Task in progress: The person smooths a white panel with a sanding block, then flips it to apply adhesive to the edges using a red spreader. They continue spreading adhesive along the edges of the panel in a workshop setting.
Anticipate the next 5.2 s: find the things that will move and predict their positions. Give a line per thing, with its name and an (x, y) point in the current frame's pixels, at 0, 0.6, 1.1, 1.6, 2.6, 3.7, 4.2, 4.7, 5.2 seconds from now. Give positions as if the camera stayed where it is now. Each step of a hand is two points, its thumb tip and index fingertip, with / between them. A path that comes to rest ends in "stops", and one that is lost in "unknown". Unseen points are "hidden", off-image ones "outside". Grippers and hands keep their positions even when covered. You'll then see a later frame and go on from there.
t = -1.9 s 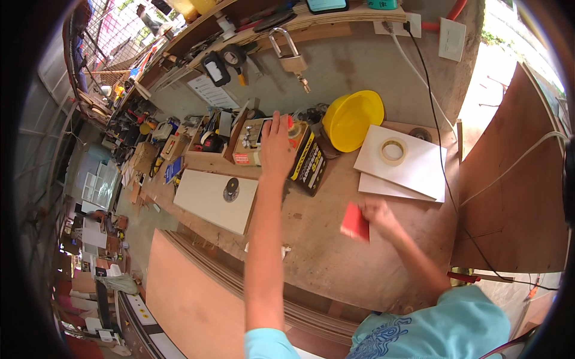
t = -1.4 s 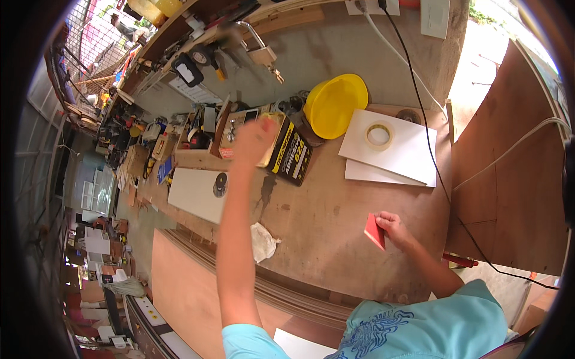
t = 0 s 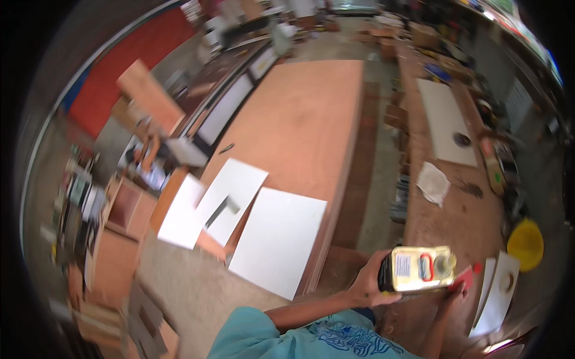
black and yellow adhesive can: (417, 270) (210, 316) (169, 316) (146, 295) (125, 216) (147, 164) (155, 157) (156, 153) (158, 152)
red plastic spreader: (463, 280) (245, 275) (293, 301) (226, 277) (231, 307) (217, 303) (197, 296) (198, 291) (197, 291)
left hand: (395, 297)/(392, 254) (210, 336)/(188, 321) (169, 330)/(153, 324) (143, 304)/(131, 300) (123, 227)/(115, 210) (147, 164)/(150, 144) (155, 154)/(160, 135) (156, 151)/(161, 132) (157, 150)/(163, 132)
right hand: (463, 286)/(462, 285) (248, 276)/(247, 271) (286, 301)/(291, 298) (223, 278)/(227, 275) (230, 306)/(236, 308) (217, 303)/(221, 306) (198, 296)/(202, 299) (198, 292)/(202, 293) (197, 291)/(202, 294)

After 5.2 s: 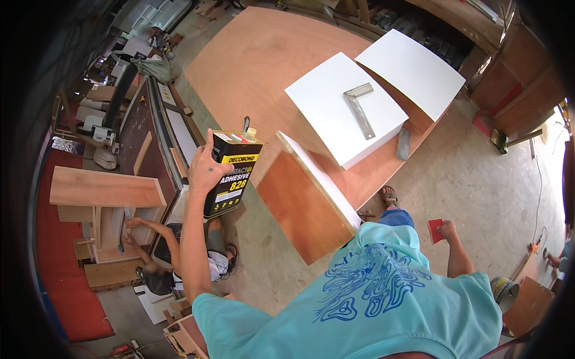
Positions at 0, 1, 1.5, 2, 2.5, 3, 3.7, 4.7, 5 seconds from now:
black and yellow adhesive can: (232, 172) (233, 168) (232, 166) (232, 166) (234, 166) (234, 167) (245, 180) (263, 201) (257, 195)
left hand: (228, 167)/(208, 130) (229, 162)/(210, 125) (230, 160)/(211, 124) (230, 159)/(209, 125) (232, 159)/(210, 125) (232, 160)/(210, 126) (243, 176)/(222, 138) (260, 200)/(238, 159) (254, 192)/(232, 153)
right hand: (437, 229)/(440, 225) (436, 227)/(438, 223) (435, 229)/(438, 225) (435, 228)/(437, 223) (435, 226)/(437, 222) (435, 226)/(437, 222) (438, 223)/(438, 221) (437, 218)/(438, 215) (434, 218)/(437, 214)

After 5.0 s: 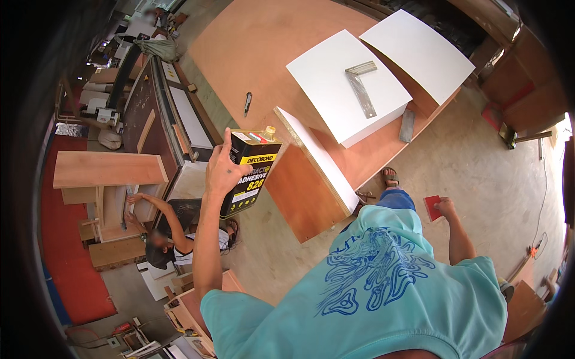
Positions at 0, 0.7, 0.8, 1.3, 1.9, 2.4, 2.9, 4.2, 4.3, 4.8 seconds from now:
black and yellow adhesive can: (249, 171) (241, 158) (241, 159) (251, 181) (286, 214) (305, 250) (300, 254) (275, 241) (277, 238) (280, 235)
red plastic spreader: (433, 208) (434, 211) (435, 210) (433, 204) (440, 200) (413, 174) (314, 192) (305, 151) (308, 148) (300, 170)
left hand: (247, 168)/(225, 130) (239, 150)/(219, 115) (239, 152)/(220, 117) (248, 178)/(227, 138) (282, 237)/(262, 197) (310, 273)/(273, 251) (306, 277)/(264, 261) (285, 266)/(235, 251) (285, 265)/(236, 250) (288, 262)/(236, 244)
right hand: (434, 205)/(438, 201) (437, 209)/(438, 205) (437, 209)/(439, 205) (436, 203)/(438, 198) (441, 198)/(442, 194) (415, 174)/(415, 169) (325, 188)/(318, 185) (322, 157)/(315, 157) (320, 152)/(315, 150) (307, 160)/(303, 159)

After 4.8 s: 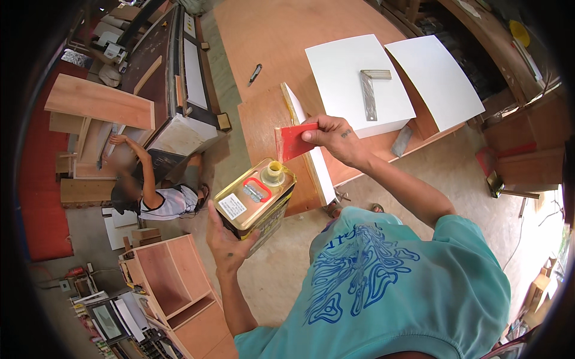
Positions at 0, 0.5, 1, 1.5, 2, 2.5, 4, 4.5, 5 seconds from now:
black and yellow adhesive can: (255, 201) (262, 186) (390, 158) (394, 144) (371, 150) stops
red plastic spreader: (295, 142) (350, 115) (460, 138) (498, 181) (468, 161) (422, 155) (302, 91) (293, 108) (297, 122)
left hand: (255, 232)/(209, 199) (258, 212)/(202, 179) (380, 188)/(350, 152) (384, 160)/(372, 139) (362, 166)/(352, 157) (366, 180)/(354, 171) (407, 274)/(405, 275) (403, 268)/(397, 269) (408, 266)/(401, 268)
right hand: (305, 133)/(300, 132) (362, 101)/(353, 103) (467, 133)/(459, 130) (504, 178)/(499, 176) (475, 157)/(470, 152) (427, 156)/(421, 150) (304, 80)/(298, 85) (305, 101)/(295, 106) (310, 114)/(299, 119)

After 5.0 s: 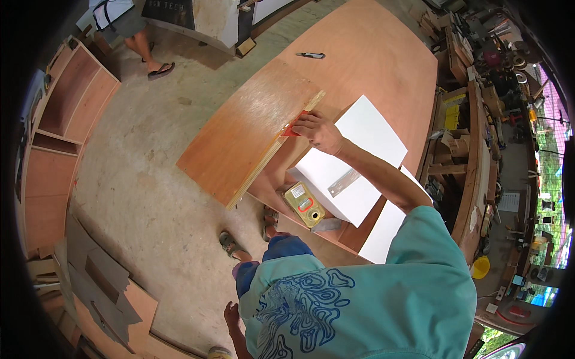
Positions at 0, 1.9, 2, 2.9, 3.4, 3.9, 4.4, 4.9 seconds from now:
red plastic spreader: (293, 127) (265, 201) (264, 198) (241, 171) (222, 178) (238, 181) (241, 190) (158, 160)
left hand: (235, 305)/(228, 299) (220, 312)/(215, 307) (220, 311)/(215, 307) (219, 310)/(216, 305) (207, 305)/(205, 302) (199, 282)/(199, 276) (162, 263)/(164, 258) (119, 220)/(120, 216)
right hand: (308, 136)/(297, 128) (278, 197)/(267, 192) (281, 200)/(270, 195) (245, 165)/(248, 158) (225, 174)/(227, 169) (243, 177)/(245, 174) (246, 189)/(252, 192) (163, 162)/(167, 162)

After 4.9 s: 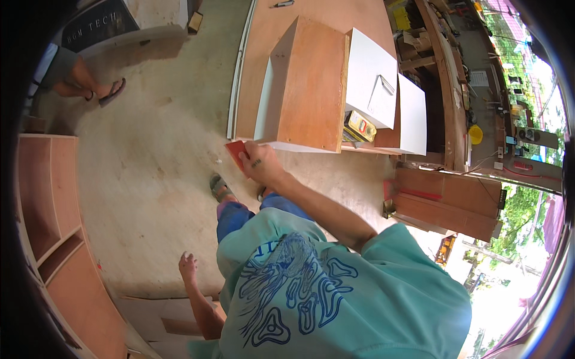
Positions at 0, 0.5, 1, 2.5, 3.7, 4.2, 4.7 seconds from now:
red plastic spreader: (237, 154) (334, 119) (308, 120) (341, 43) (345, 41) (350, 55) (292, 23)
left hand: (190, 255)/(185, 251) (193, 238)/(191, 234) (176, 233)/(172, 229) (126, 142)/(128, 138) (136, 100)/(139, 99) (160, 27)/(161, 28) (164, 45)/(165, 48)
right hand: (245, 152)/(248, 150) (337, 117)/(340, 119) (315, 122)/(317, 119) (344, 39)/(342, 43) (350, 42)/(350, 46) (349, 55)/(349, 60) (291, 28)/(293, 25)

